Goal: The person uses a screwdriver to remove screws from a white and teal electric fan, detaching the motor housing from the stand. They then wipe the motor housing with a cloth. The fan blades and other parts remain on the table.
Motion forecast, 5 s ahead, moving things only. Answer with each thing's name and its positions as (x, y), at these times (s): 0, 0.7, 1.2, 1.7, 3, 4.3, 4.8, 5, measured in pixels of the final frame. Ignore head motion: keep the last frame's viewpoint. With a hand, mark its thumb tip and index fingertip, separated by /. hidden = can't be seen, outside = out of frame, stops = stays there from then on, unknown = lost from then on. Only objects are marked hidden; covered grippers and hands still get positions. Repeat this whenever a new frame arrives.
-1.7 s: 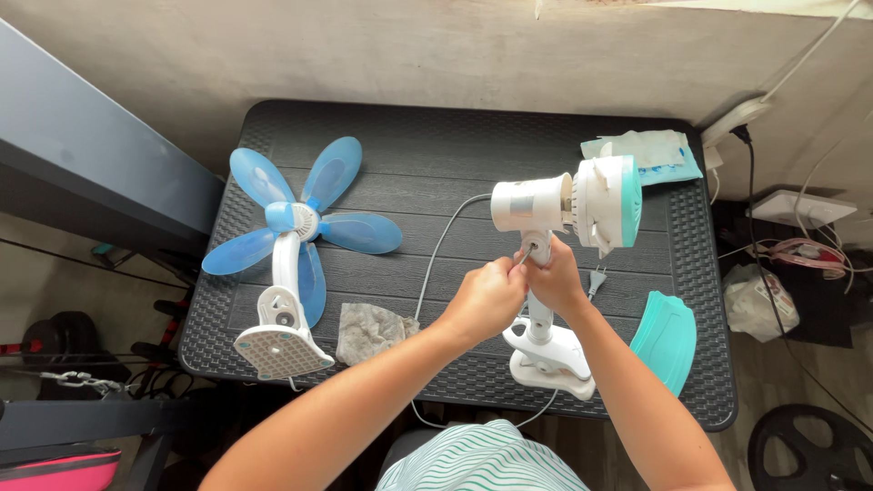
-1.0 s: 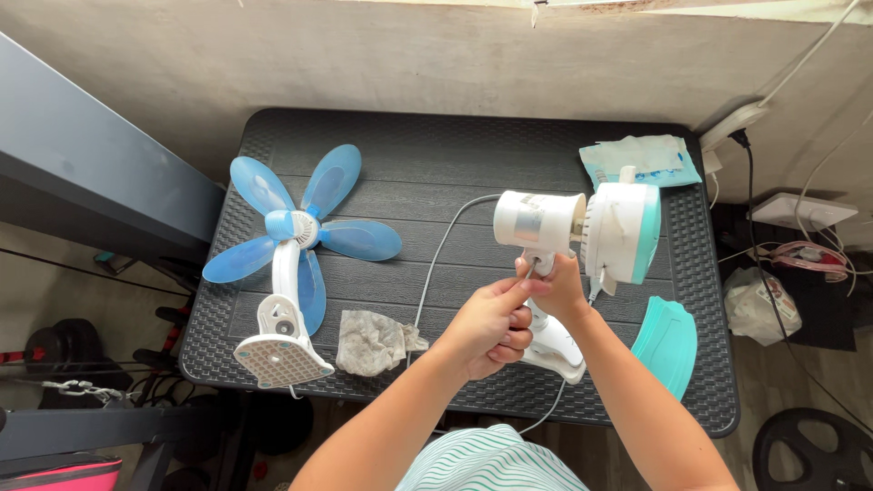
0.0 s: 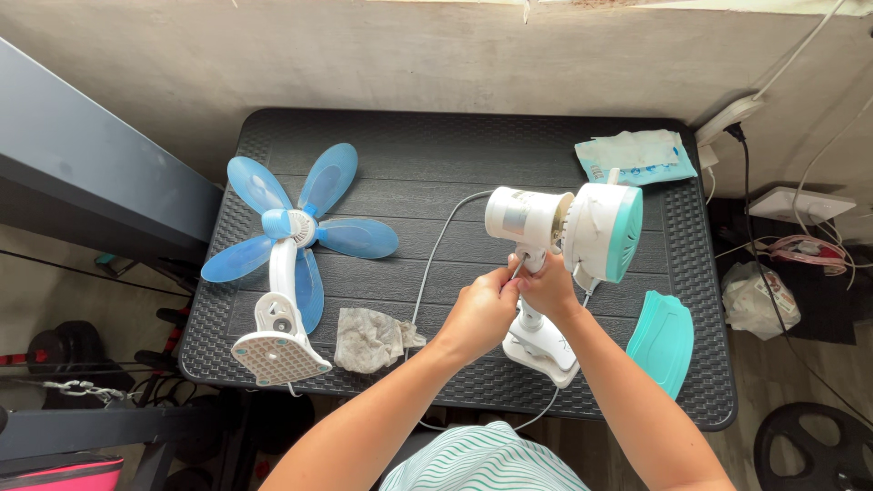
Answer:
white and teal clip fan: (546, 224) (564, 224) (538, 236) (504, 272) (489, 300) stops
black-handled screwdriver: (514, 274) (480, 294) (412, 303) (395, 290) (411, 308) (449, 281) hidden hidden
left hand: (519, 281)/(521, 279) (495, 303)/(500, 313) (429, 307)/(435, 307) (432, 294)/(412, 289) (473, 337)/(426, 310) (432, 291)/(418, 291) (451, 295)/(445, 293) (450, 300)/(444, 293)
right hand: (512, 271)/(512, 263) (518, 271)/(524, 277) (507, 288)/(510, 289) (497, 323)/(496, 313) (524, 304)/(485, 226) (500, 290)/(498, 230) stops

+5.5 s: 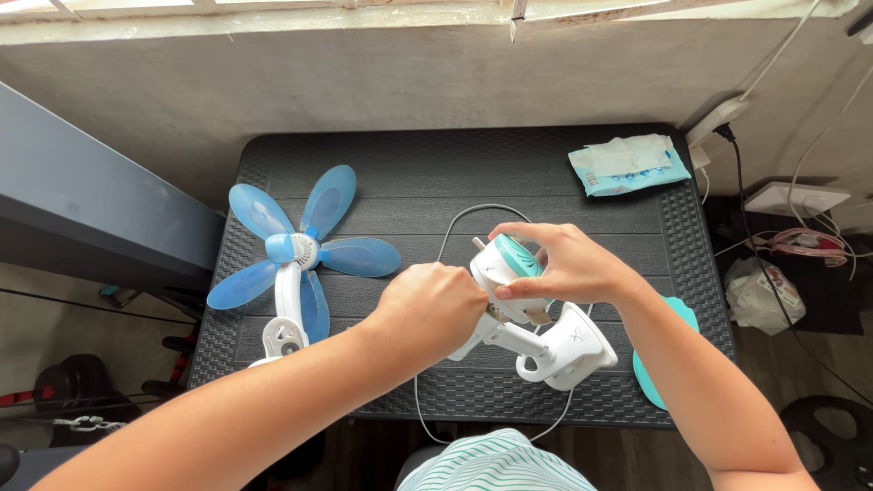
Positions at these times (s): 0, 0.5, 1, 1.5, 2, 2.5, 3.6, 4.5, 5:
white and teal clip fan: (498, 311) (499, 311) (499, 307) (500, 300) (500, 296) (498, 292) (514, 287) (512, 283) (501, 280)
left hand: (454, 318)/(449, 319) (463, 321)/(455, 308) (467, 309)/(463, 305) (467, 307)/(459, 270) (467, 300)/(458, 294) (472, 286)/(463, 285) (479, 298)/(471, 286) (487, 294)/(477, 277) (482, 262)/(472, 263)
right hand: (500, 301)/(494, 240) (501, 297)/(495, 236) (504, 291)/(497, 231) (505, 284)/(497, 227) (507, 278)/(500, 221) (504, 280)/(498, 222) (508, 274)/(509, 212) (510, 273)/(516, 209) (512, 269)/(522, 207)

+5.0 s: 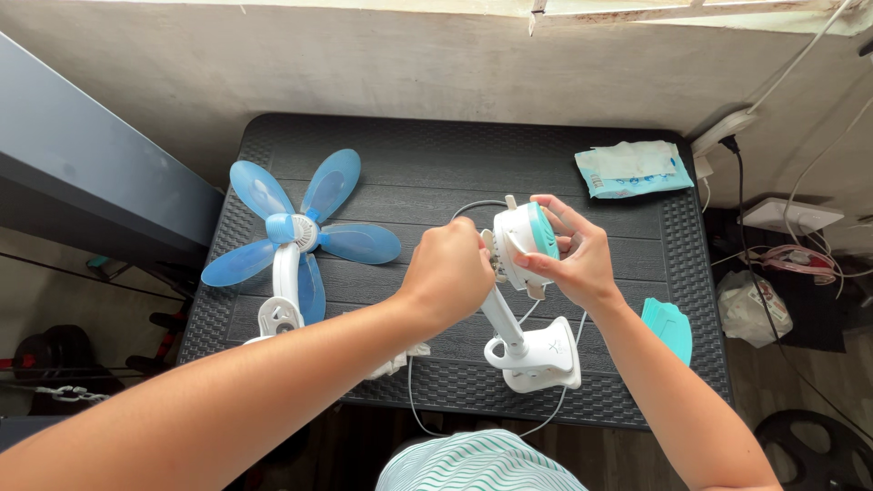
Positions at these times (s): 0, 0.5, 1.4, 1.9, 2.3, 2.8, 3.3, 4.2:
white and teal clip fan: (506, 273) (505, 265) (521, 285) (519, 315) (499, 331) (507, 327) (501, 335) (490, 336)
black-handled screwdriver: hidden hidden (451, 260) (460, 273) (447, 284) (459, 285) (428, 348) (448, 366)
left hand: (488, 253)/(478, 253) (494, 277)/(471, 261) (494, 282)/(467, 255) (505, 295)/(478, 282) (490, 313)/(466, 288) (503, 313)/(493, 270) (438, 352)/(426, 345) (449, 378)/(438, 366)
right hand: (518, 262)/(532, 201) (523, 281)/(542, 202) (558, 334)/(592, 277) (592, 340)/(546, 321) (549, 363)/(490, 340) (538, 336)/(497, 317) (525, 334)/(488, 345) (512, 336)/(486, 333)

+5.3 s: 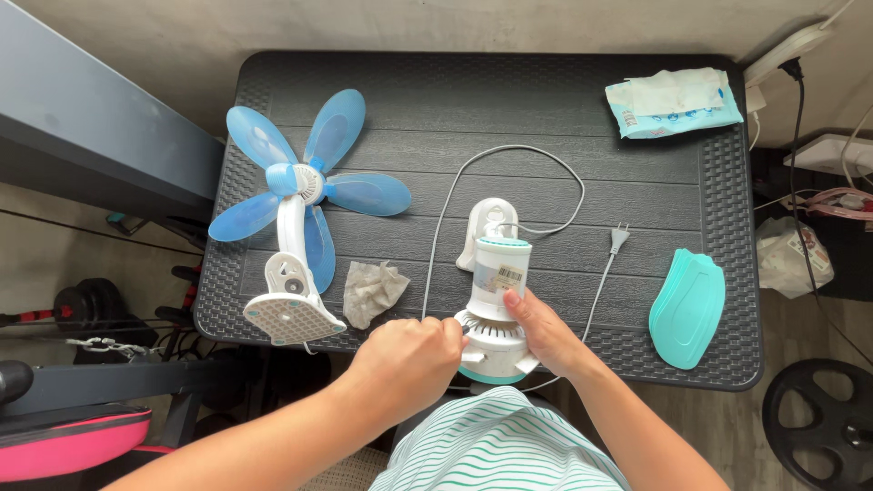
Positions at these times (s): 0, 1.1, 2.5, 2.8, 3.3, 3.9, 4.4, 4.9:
white and teal clip fan: (495, 295) (482, 308) (483, 303) (485, 300) stops
left hand: (460, 346)/(438, 349) (452, 339)/(452, 369) (451, 334)/(460, 366) (460, 336)/(453, 363) (455, 350)/(440, 354) (459, 328)/(443, 339) (441, 330)/(439, 352) (450, 335)/(450, 361)
right hand: (513, 293)/(488, 290) (496, 304)/(477, 292) (496, 298)/(479, 288) (499, 293)/(480, 286) (501, 291)/(483, 288) (506, 285)/(484, 286) (503, 287)/(483, 286) (499, 290)/(483, 283)

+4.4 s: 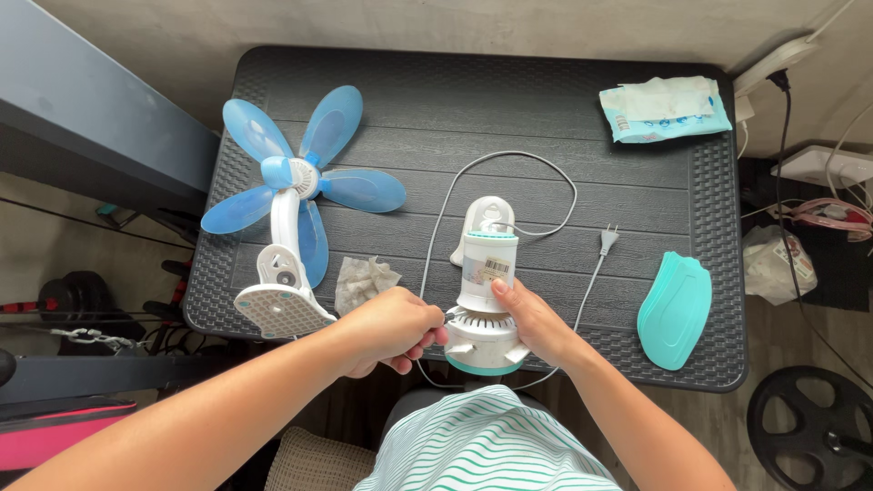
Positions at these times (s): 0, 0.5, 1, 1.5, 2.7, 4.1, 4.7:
left hand: (438, 322)/(435, 344) (447, 327)/(446, 353) (455, 332)/(435, 341) (434, 339)/(430, 335) (452, 336)/(438, 330) (461, 318)/(440, 334) (439, 333)/(433, 327)

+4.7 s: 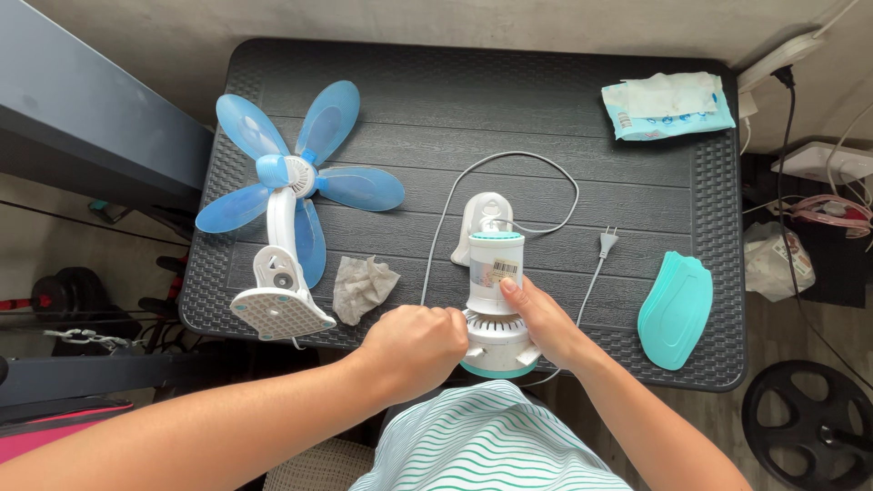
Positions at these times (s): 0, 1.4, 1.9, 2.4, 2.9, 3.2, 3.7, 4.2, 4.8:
white and teal clip fan: (494, 291) (493, 289) (491, 291) (493, 290) (493, 291) (493, 290) (496, 292) (513, 276) (514, 190)
black-handled screwdriver: hidden (429, 331) (440, 330) hidden hidden hidden hidden (419, 258) (418, 220)
left hand: (442, 340)/(435, 335) (436, 314)/(443, 339) (449, 317)/(446, 342) (460, 324)/(444, 345) (463, 337)/(437, 341) (445, 344)/(435, 339) (432, 339)/(427, 334) (441, 302)/(413, 279) (503, 276)/(438, 211)
right hand: (508, 280)/(490, 280) (510, 282)/(489, 274) (509, 280)/(487, 275) (509, 278)/(486, 276) (507, 279)/(486, 276) (508, 278)/(485, 276) (510, 277)/(489, 275) (532, 264)/(502, 280) (578, 180)/(489, 201)

